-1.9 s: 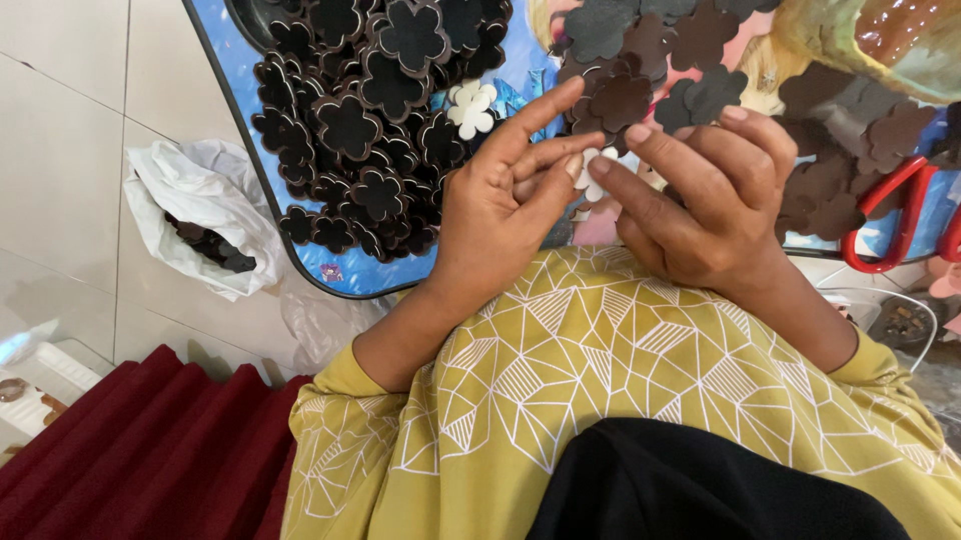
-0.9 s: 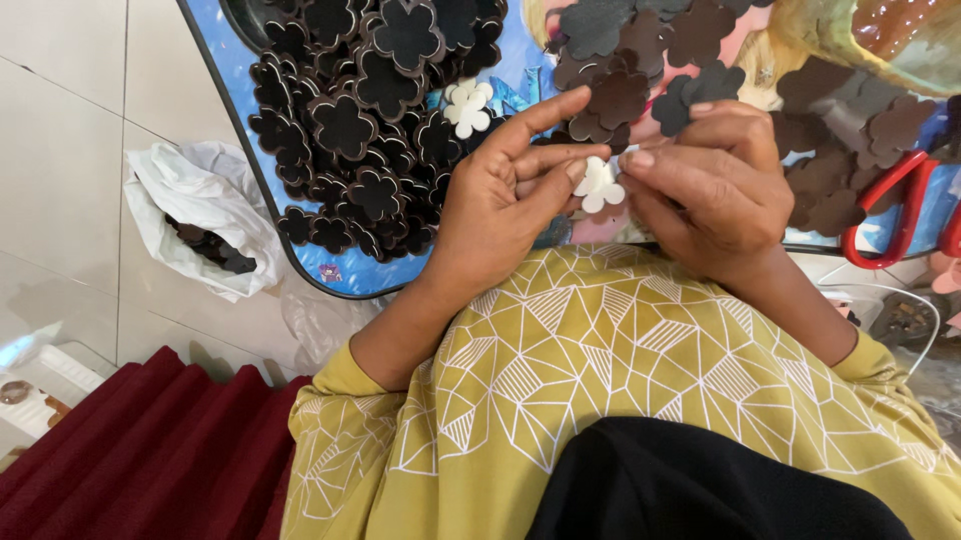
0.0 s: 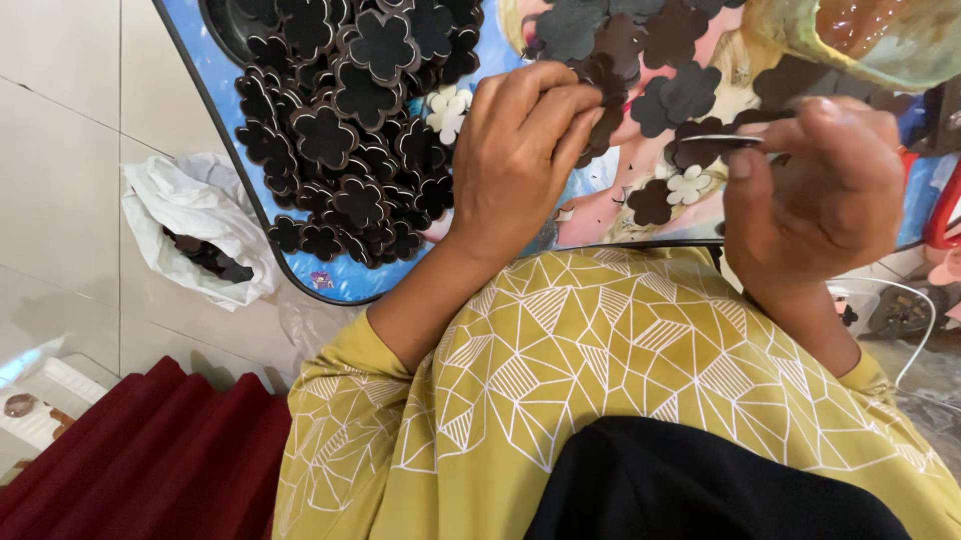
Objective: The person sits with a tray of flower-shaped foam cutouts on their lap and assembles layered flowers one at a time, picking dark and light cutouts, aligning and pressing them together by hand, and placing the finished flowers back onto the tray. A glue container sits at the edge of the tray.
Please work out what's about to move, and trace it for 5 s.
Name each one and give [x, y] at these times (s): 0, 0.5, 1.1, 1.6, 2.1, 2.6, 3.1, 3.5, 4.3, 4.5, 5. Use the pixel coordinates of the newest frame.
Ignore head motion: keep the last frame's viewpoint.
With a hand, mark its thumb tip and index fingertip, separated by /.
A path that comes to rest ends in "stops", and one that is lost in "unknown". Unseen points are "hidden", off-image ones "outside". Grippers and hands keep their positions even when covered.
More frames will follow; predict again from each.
small black-and-white flower cutout: [721, 139] [649, 154] [622, 167] [621, 167] [614, 165] [602, 159] [609, 163] stops
brown flower cutout: [598, 126] [612, 145] [616, 169] [616, 170] [614, 168] [601, 162] [609, 165] stops
left hand: [595, 115]/[591, 87] [586, 150]/[599, 98] [591, 161]/[603, 90] [588, 149]/[599, 78] [607, 177]/[594, 72] [592, 167]/[576, 72] stops
right hand: [744, 146]/[816, 114] [683, 158]/[718, 91] [656, 163]/[670, 92] [649, 161]/[660, 91] [646, 156]/[654, 88] [676, 154]/[700, 72] [636, 165]/[661, 82] [643, 161]/[671, 75] stops

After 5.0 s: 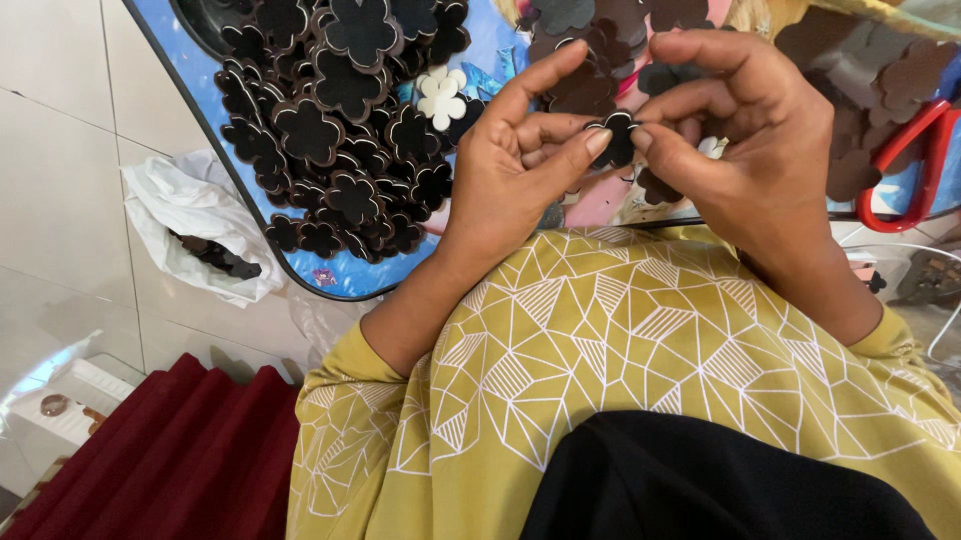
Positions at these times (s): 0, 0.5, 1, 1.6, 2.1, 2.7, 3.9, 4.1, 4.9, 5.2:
white flower cutout: [441, 96] [441, 96] [441, 96] [441, 96] [441, 96] [441, 96] [433, 91] [438, 89] [538, 81] [540, 73]
left hand: [596, 145]/[573, 50] [601, 153]/[579, 55] [599, 155]/[575, 52] [608, 167]/[581, 65] [593, 151]/[566, 51] [597, 152]/[569, 58] [485, 126]/[481, 65] [521, 137]/[489, 76] [545, 162]/[534, 110] [545, 160]/[538, 116]
right hand: [645, 133]/[672, 47] [643, 137]/[665, 47] [638, 139]/[660, 49] [630, 130]/[654, 47] [641, 136]/[680, 16] [624, 155]/[679, 21] [757, 96]/outside [871, 81]/outside [886, 83]/outside [810, 77]/outside

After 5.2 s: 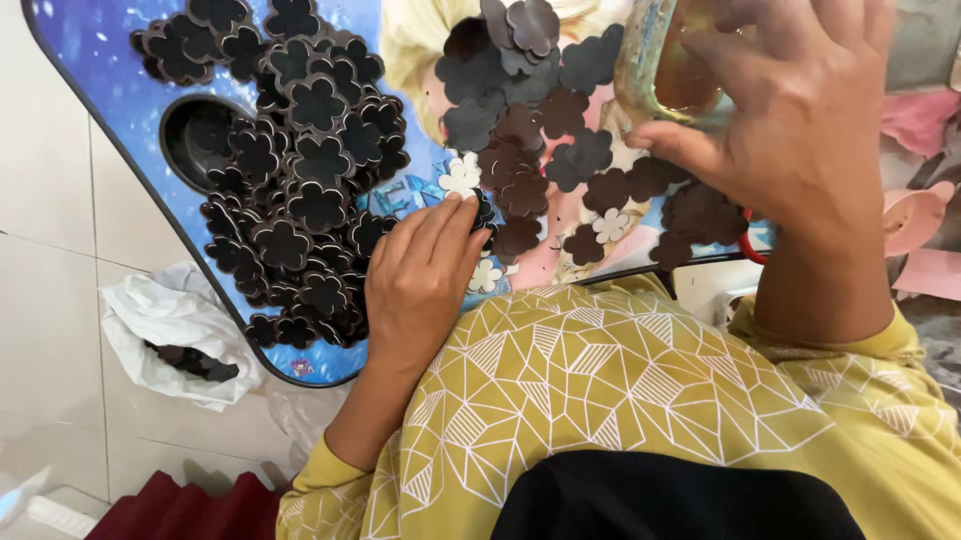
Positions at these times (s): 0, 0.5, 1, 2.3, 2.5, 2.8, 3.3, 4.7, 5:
small black-and-white flower cutout: hidden hidden hidden hidden hidden [489, 188] [513, 202] [565, 203] [587, 194]
left hand: [481, 235]/[467, 201] [477, 232]/[463, 202] [481, 228]/[467, 197] [478, 199]/[457, 170] [475, 193]/[459, 170] [473, 209]/[469, 182] [502, 221]/[441, 142] [508, 213]/[488, 165] [527, 204]/[511, 165]
right hand: [662, 150]/[716, 71] [647, 135]/[691, 77] [683, 199]/[739, 125] [559, 269]/[575, 210] [551, 270]/[561, 215] [559, 248]/[550, 217] [569, 231]/[530, 214] [591, 199]/[609, 162] [606, 191]/[634, 155]

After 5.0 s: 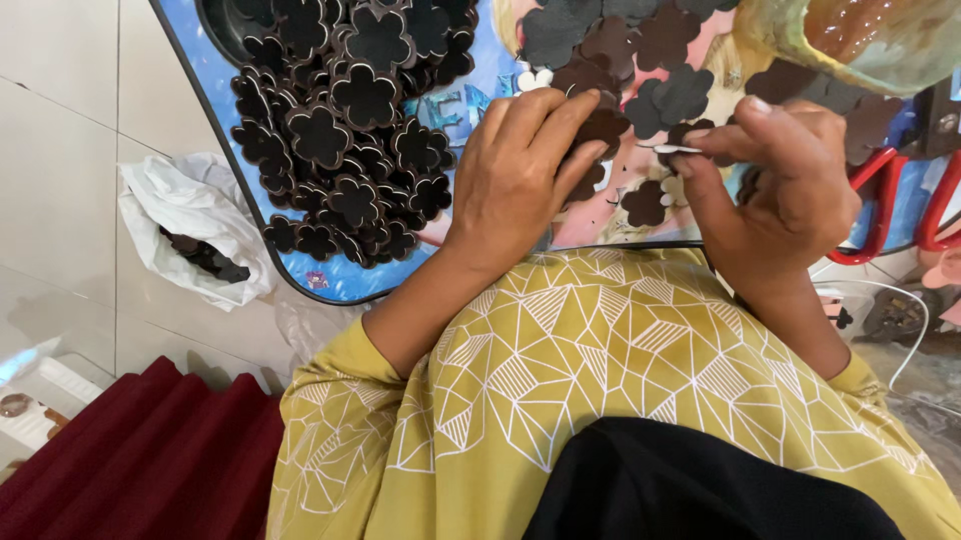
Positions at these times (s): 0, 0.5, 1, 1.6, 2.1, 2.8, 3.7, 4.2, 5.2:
small black-and-white flower cutout: [673, 148] [656, 151] [618, 192] [610, 202] [606, 202] [603, 203] [606, 191] [604, 187] [617, 184]
brown flower cutout: [584, 175] [590, 170] [603, 180] [605, 202] [603, 205] [600, 206] [606, 194] [604, 190] [615, 187]
left hand: [596, 150]/[591, 98] [588, 147]/[592, 124] [584, 171]/[615, 136] [585, 190]/[607, 115] [581, 184]/[591, 94] [585, 181]/[588, 92] [591, 194]/[577, 85] [592, 192]/[573, 84] [594, 202]/[579, 91]
right hand: [692, 150]/[749, 108] [681, 153]/[734, 109] [648, 192]/[683, 101] [634, 195]/[650, 107] [634, 196]/[636, 104] [629, 195]/[627, 107] [634, 205]/[657, 98] [630, 201]/[648, 98] [631, 178]/[650, 95]

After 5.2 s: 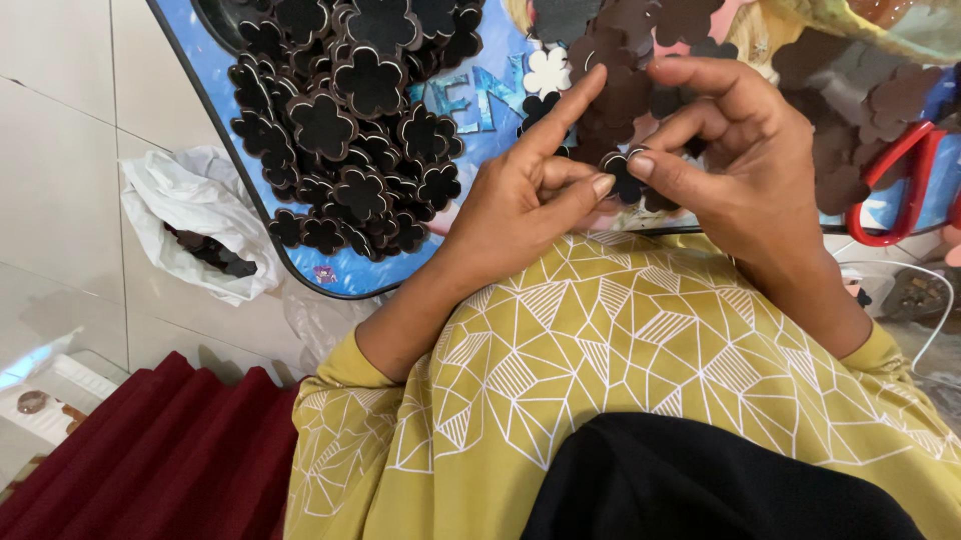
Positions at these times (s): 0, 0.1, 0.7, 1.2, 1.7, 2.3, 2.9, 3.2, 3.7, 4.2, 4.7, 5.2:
small black-and-white flower cutout: hidden hidden hidden hidden hidden hidden hidden [569, 133] [598, 144] [611, 139] stops
left hand: [603, 189]/[587, 74] [602, 192]/[587, 74] [627, 194]/[605, 53] [380, 130]/[358, 91] [535, 143]/[541, 97] [545, 147]/[551, 102] [533, 127]/[540, 104] [557, 142]/[552, 93] [582, 160]/[594, 123] [588, 154]/[576, 49] [582, 152]/[573, 45] [577, 149]/[560, 44]
right hand: [642, 163]/[661, 77] [640, 163]/[660, 81] [640, 165]/[664, 67] [698, 132]/[756, 25] [817, 136]/[881, 59] [802, 67]/outside [836, 68]/[930, 4] [822, 105]/[899, 67] [701, 199]/[694, 155] [670, 179]/[636, 149] [638, 178]/[611, 146] [638, 180]/[614, 152]

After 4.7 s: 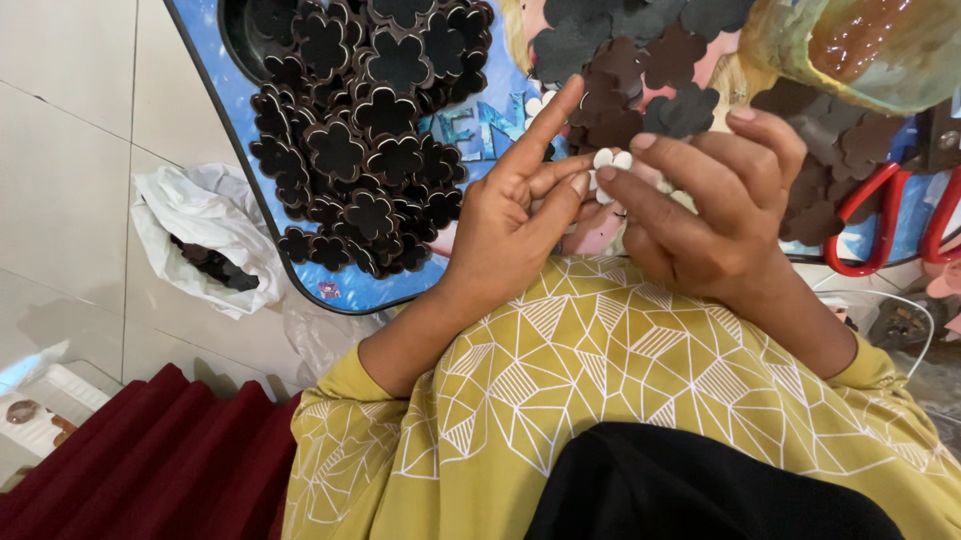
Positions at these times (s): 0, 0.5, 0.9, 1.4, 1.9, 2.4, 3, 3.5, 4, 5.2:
small black-and-white flower cutout: [608, 172] [602, 171] [604, 177] [634, 192] [697, 170] [647, 173] [632, 167] [630, 167] [625, 170] [624, 173]
brown flower cutout: hidden hidden hidden hidden [597, 154] [622, 157] [626, 169] stops
left hand: [579, 180]/[570, 83] [575, 177]/[559, 82] [576, 180]/[559, 85] [584, 182]/[593, 124] [608, 154]/[606, 132] [597, 165]/[614, 106] [600, 171]/[616, 103] [618, 185]/[612, 95] stops
right hand: [631, 204]/[606, 175] [631, 206]/[609, 181] [656, 216]/[634, 201] [666, 184]/[717, 152] [731, 177]/[795, 134] [681, 165]/[715, 98] [665, 158]/[693, 99] [662, 161]/[686, 101] [662, 164]/[687, 110] [656, 173]/[683, 113]

